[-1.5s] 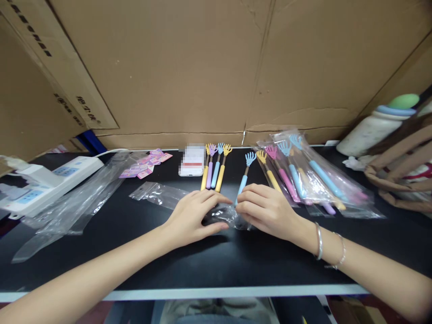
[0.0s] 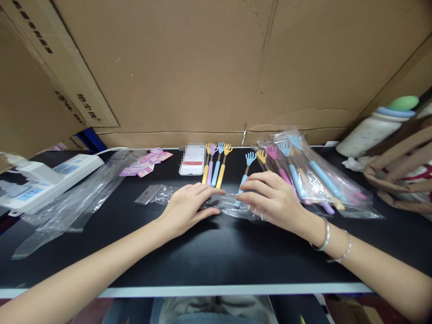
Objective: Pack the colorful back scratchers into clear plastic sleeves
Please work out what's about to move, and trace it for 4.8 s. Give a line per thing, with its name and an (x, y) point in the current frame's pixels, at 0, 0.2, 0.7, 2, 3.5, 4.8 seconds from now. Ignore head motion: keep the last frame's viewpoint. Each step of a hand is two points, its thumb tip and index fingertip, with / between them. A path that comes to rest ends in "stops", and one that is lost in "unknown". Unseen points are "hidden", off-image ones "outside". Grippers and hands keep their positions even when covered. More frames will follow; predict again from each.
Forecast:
clear plastic sleeve: (201, 201) (201, 202) (201, 202) (199, 201) (185, 196) (183, 186)
light blue back scratcher: (244, 178) (244, 178) (244, 178) (244, 178) (248, 170) (256, 176)
left hand: (221, 209)/(222, 195) (221, 212)/(223, 195) (221, 212)/(224, 195) (220, 211)/(222, 195) (213, 197)/(215, 185) (206, 188)/(207, 175)
right hand: (246, 198)/(240, 198) (244, 203)/(240, 205) (244, 197)/(245, 199) (241, 198)/(241, 191) (260, 186)/(258, 181) (269, 179)/(275, 179)

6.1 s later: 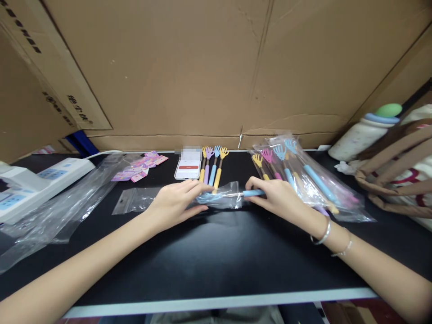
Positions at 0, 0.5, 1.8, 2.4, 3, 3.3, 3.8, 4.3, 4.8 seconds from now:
clear plastic sleeve: (180, 199) (176, 203) (179, 205) (178, 208) stops
light blue back scratcher: (232, 195) (221, 198) (216, 202) (198, 209) (201, 203) (194, 206) (191, 205) (185, 209) (180, 209)
right hand: (247, 196)/(250, 193) (245, 200)/(241, 194) (241, 205)/(241, 199) (240, 205)/(241, 199) (243, 198)/(244, 194) (240, 205)/(243, 200) (239, 204)/(243, 202) (238, 215)/(236, 207) (238, 217)/(228, 204)

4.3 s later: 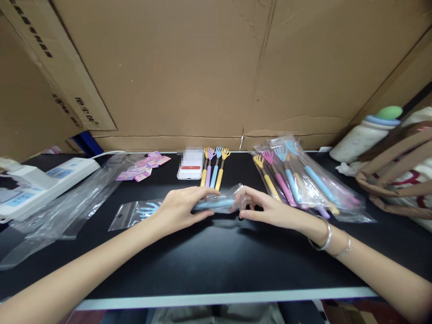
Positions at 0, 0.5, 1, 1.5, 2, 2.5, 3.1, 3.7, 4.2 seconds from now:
light blue back scratcher: (188, 208) (183, 208) (183, 209) (183, 208) (183, 208) (182, 208) (183, 209) (182, 213) (177, 210)
left hand: (208, 210)/(215, 195) (208, 209)/(215, 194) (208, 210)/(216, 196) (207, 208)/(214, 194) (207, 206)/(214, 195) (207, 208)/(215, 195) (208, 210)/(215, 198) (213, 207)/(218, 198) (210, 208)/(212, 203)
right hand: (240, 214)/(237, 207) (239, 216)/(230, 203) (240, 216)/(230, 206) (240, 216)/(229, 205) (241, 216)/(229, 205) (242, 222)/(227, 206) (238, 213)/(232, 213) (237, 207)/(237, 213) (237, 204)/(237, 209)

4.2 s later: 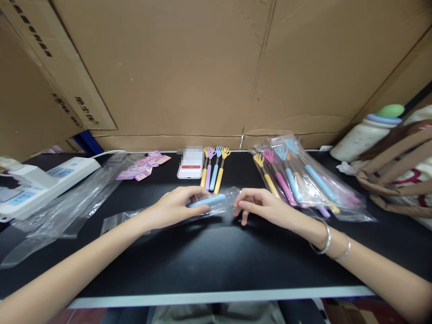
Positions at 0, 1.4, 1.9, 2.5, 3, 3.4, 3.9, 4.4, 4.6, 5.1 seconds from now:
clear plastic sleeve: (175, 212) (235, 200) (240, 196) (234, 194) (236, 196) (236, 196) (235, 193) (233, 188) stops
light blue back scratcher: (177, 209) (232, 192) (236, 189) (232, 189) (235, 190) (235, 192) (234, 192) (233, 189) stops
left hand: (210, 207)/(212, 202) (246, 209)/(246, 216) (240, 196)/(246, 200) (232, 191)/(229, 194) (229, 201)/(231, 200) (237, 227)/(228, 220) (229, 216)/(225, 218) (227, 209)/(220, 214) (226, 206)/(218, 213) (225, 204)/(217, 211)
right hand: (237, 203)/(237, 208) (240, 205)/(237, 189) (245, 193)/(242, 191) (242, 203)/(235, 193) (250, 198)/(239, 195) (252, 209)/(239, 205) (246, 246)/(243, 222) (241, 219)/(244, 222) (239, 212)/(242, 216) (238, 208)/(243, 211)

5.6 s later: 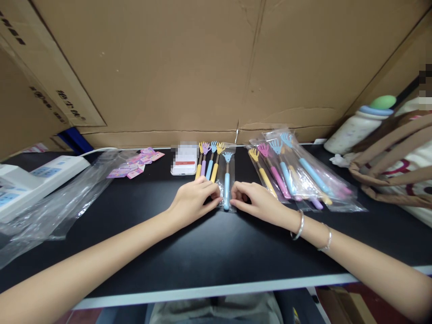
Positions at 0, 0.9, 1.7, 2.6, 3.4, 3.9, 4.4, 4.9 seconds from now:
left hand: (219, 198)/(215, 200) (221, 198)/(221, 195) (220, 199)/(219, 200) (221, 200)/(218, 199) (222, 202)/(217, 203) (221, 202)/(223, 195) stops

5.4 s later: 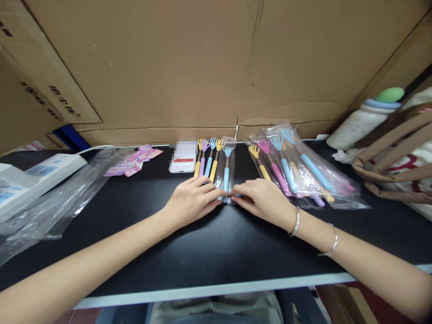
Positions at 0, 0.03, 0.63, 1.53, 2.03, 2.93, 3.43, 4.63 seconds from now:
left hand: (221, 199)/(223, 193) (221, 199)/(224, 193) (221, 200)/(226, 196) (222, 199)/(219, 194) (221, 200)/(217, 199) (218, 199)/(217, 200) (218, 196)/(220, 195) (218, 197)/(223, 192)
right hand: (233, 197)/(234, 197) (232, 197)/(234, 197) (231, 199)/(234, 198) (228, 199)/(234, 195) (228, 200)/(234, 197) (232, 196)/(235, 198) (233, 195)/(234, 195) (237, 191)/(225, 189)

